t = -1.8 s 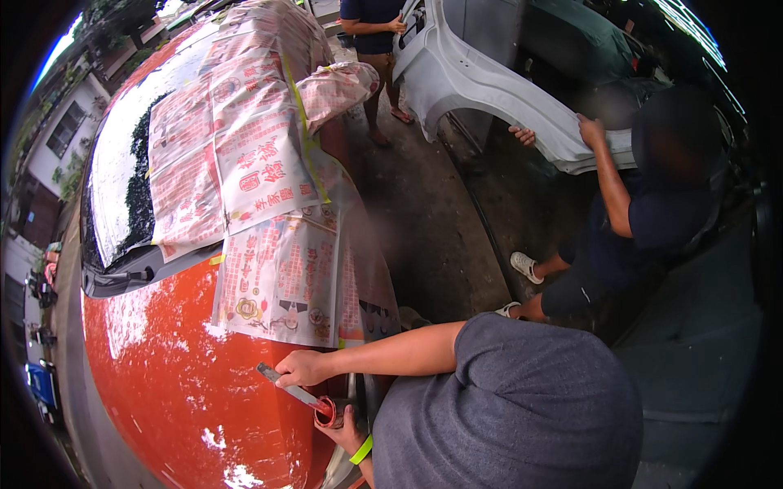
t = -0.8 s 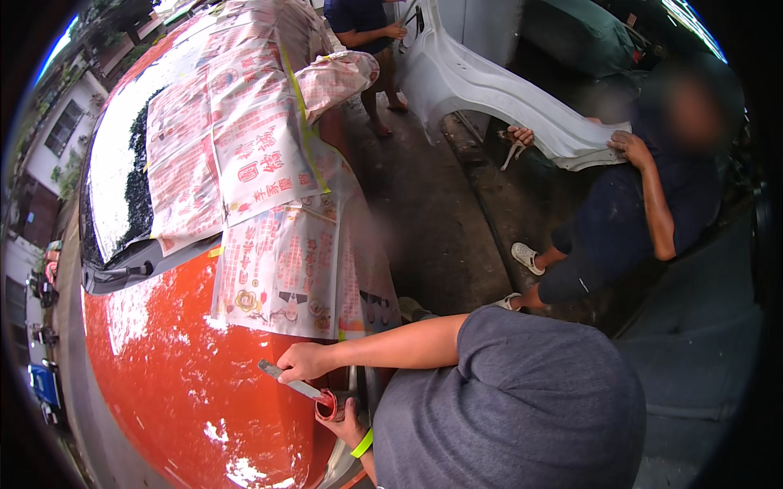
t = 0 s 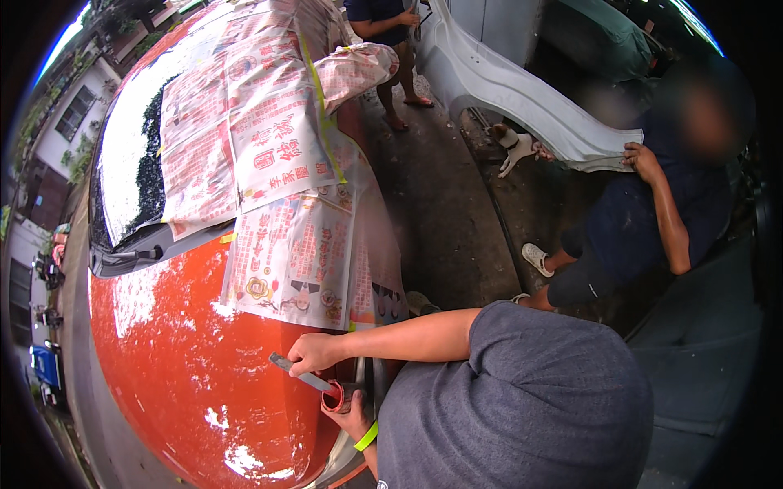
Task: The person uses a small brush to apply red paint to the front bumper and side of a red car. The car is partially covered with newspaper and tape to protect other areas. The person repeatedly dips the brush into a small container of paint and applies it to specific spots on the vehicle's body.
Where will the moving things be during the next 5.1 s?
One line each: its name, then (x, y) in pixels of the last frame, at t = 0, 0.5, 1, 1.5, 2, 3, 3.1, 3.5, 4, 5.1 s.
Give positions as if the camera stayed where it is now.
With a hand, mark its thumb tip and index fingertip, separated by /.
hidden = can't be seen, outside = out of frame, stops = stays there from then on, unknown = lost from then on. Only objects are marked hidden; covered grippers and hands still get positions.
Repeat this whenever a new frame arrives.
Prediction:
small metal can of red paint: (338, 397) (339, 397) (368, 391) (402, 330) (413, 293) (405, 301) (403, 308) (398, 348) (399, 368) (382, 367)
flat metal stirring stick: (303, 374) (307, 378) (340, 373) (377, 298) (381, 262) (373, 270) (372, 276) (389, 301) (385, 351) (379, 375)
left hand: (357, 392)/(323, 391) (358, 391)/(325, 389) (397, 391)/(344, 376) (434, 342)/(395, 305) (446, 303)/(401, 265) (440, 311)/(390, 277) (435, 320)/(386, 286) (427, 357)/(382, 323) (431, 370)/(386, 343) (408, 367)/(363, 358)
right hand: (292, 374)/(303, 372) (300, 380)/(309, 377) (337, 377)/(341, 370) (443, 187)/(448, 160) (448, 15)/outside (466, 298)/(475, 299) (461, 292)/(471, 293) (417, 327)/(389, 291) (393, 357)/(390, 345) (383, 369)/(377, 368)

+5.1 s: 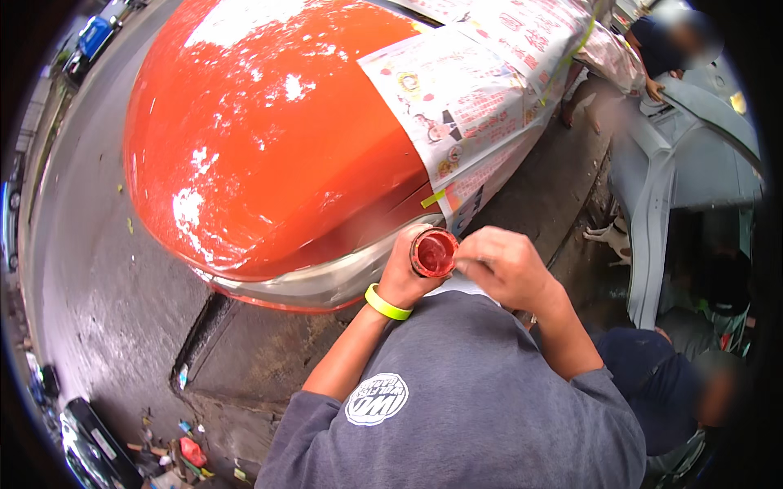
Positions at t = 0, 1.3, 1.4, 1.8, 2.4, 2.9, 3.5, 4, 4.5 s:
small metal can of red paint: (434, 252) (364, 234) (362, 235) (359, 237) (358, 234) (351, 248) stops
flat metal stirring stick: (455, 258) (357, 175) (360, 178) (369, 170) (370, 156) (370, 128) (373, 130) (374, 179) (368, 196)
left hand: (449, 275)/(432, 228) (388, 238)/(350, 224) (387, 238)/(348, 226) (386, 238)/(346, 233) (385, 238)/(349, 234) (374, 252)/(344, 247) (374, 251)/(340, 241) (387, 254)/(351, 235) (383, 254)/(351, 235)
right hand: (462, 257)/(462, 251) (356, 144)/(355, 154) (360, 146)/(360, 156) (372, 141)/(369, 146) (375, 133)/(371, 134) (379, 111)/(374, 113) (378, 112)/(371, 116) (386, 147)/(378, 150) (394, 163)/(379, 163)

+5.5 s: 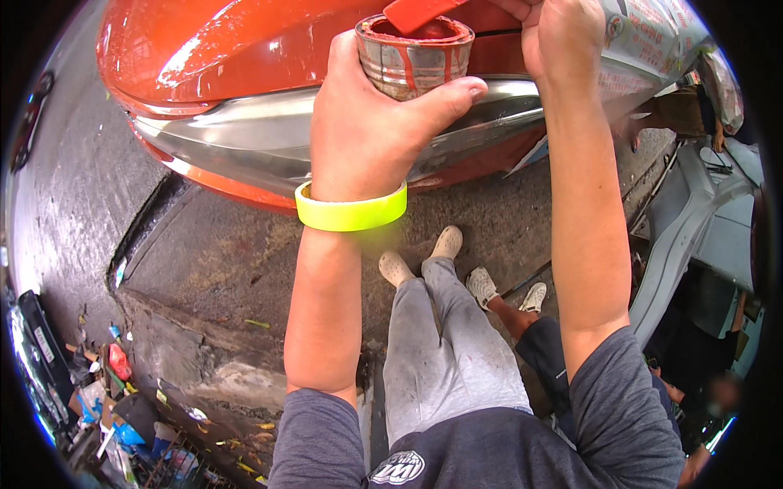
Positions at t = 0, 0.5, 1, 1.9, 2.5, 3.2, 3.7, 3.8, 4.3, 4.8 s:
small metal can of red paint: (415, 56) (446, 110) (292, 378) (37, 286) hidden hidden hidden hidden hidden hidden
flat metal stirring stick: (426, 9) (528, 15) (216, 373) (32, 258) hidden hidden hidden hidden hidden hidden
left hand: (480, 94)/(407, 47) (504, 169)/(431, 70) (353, 380)/(251, 353) (41, 286)/(33, 275) unknown
right hand: outside (536, 1)/(522, 15) (213, 395)/(238, 374) (111, 250)/(123, 239) (62, 142)/(74, 138) (89, 27)/(97, 29) unknown

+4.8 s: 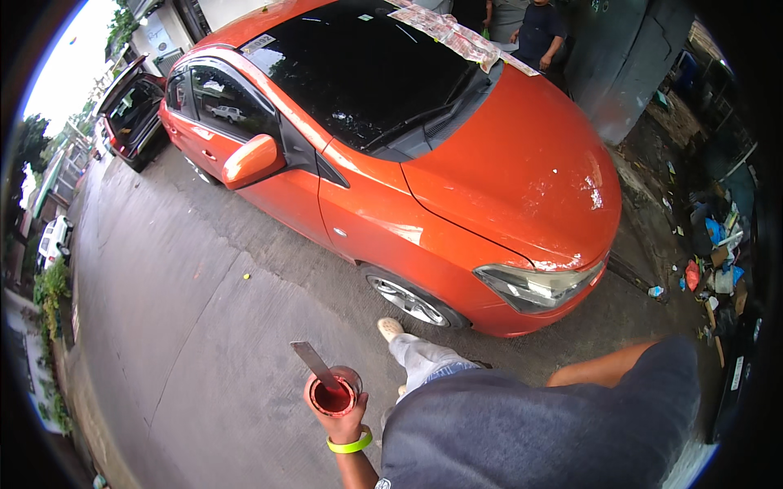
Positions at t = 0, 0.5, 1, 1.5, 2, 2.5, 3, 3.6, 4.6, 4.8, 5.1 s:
small metal can of red paint: (334, 392) (260, 284) (220, 256) (201, 240) (217, 220) (225, 221) (262, 208) (301, 191) (317, 167) stops
flat metal stirring stick: (314, 364) (256, 259) (225, 237) (205, 221) (226, 202) (237, 204) (280, 187) (295, 173) (337, 140) stops
left hand: (368, 396)/(315, 375) (289, 293)/(252, 266) (235, 269)/(217, 240) (212, 254)/(202, 225) (224, 238)/(220, 204) (230, 239)/(229, 206) (265, 224)/(265, 194) (305, 205)/(302, 181) (323, 177)/(319, 163) stops
right hand: (531, 409)/(542, 413) (424, 332)/(440, 347) (299, 193)/(317, 174) (284, 103)/(306, 85) (305, 151)/(329, 137) (333, 325)/(335, 339) (312, 257)/(326, 261) (295, 175)/(297, 173) (345, 127)/(342, 132) stops

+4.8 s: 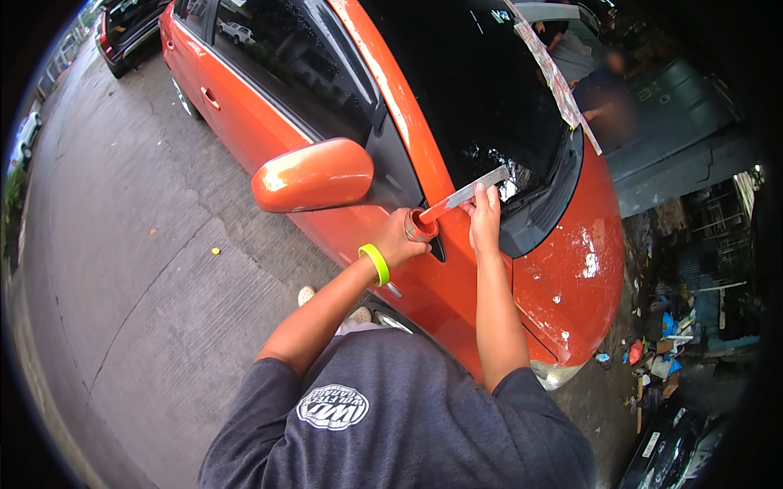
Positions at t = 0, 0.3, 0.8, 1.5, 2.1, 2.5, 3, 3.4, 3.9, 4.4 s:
right hand: (481, 184)/(471, 185) (481, 181)/(471, 183) (475, 185)/(463, 185) (475, 186)/(465, 190) (476, 185)/(468, 187) (476, 184)/(467, 186) (477, 189)/(467, 191) (482, 184)/(473, 189) (466, 172)/(459, 180) (469, 171)/(462, 178)

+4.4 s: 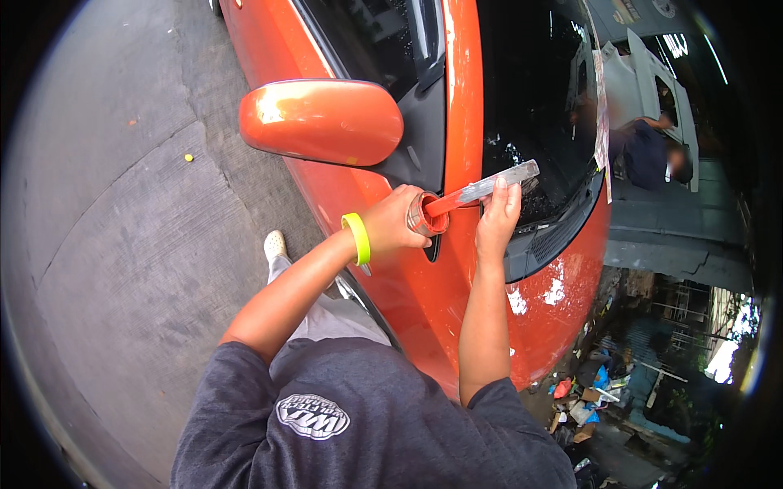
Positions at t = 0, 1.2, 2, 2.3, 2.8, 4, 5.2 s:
small metal can of red paint: (427, 214) (425, 211) (424, 213) (419, 225) (430, 240) (409, 254) (425, 219)
flat metal stirring stick: (481, 188) (479, 187) (478, 188) (475, 205) (476, 230) (441, 286) (479, 190)
left hand: (425, 245)/(427, 199) (424, 240)/(425, 204) (426, 244)/(425, 198) (421, 257)/(422, 210) (430, 268)/(432, 220) (411, 274)/(408, 232) (431, 248)/(430, 205)
right hand: (504, 180)/(493, 184) (504, 178)/(492, 178) (503, 179)/(491, 181) (500, 197)/(486, 203) (482, 231)/(474, 231) (440, 285)/(441, 281) (502, 181)/(486, 179)

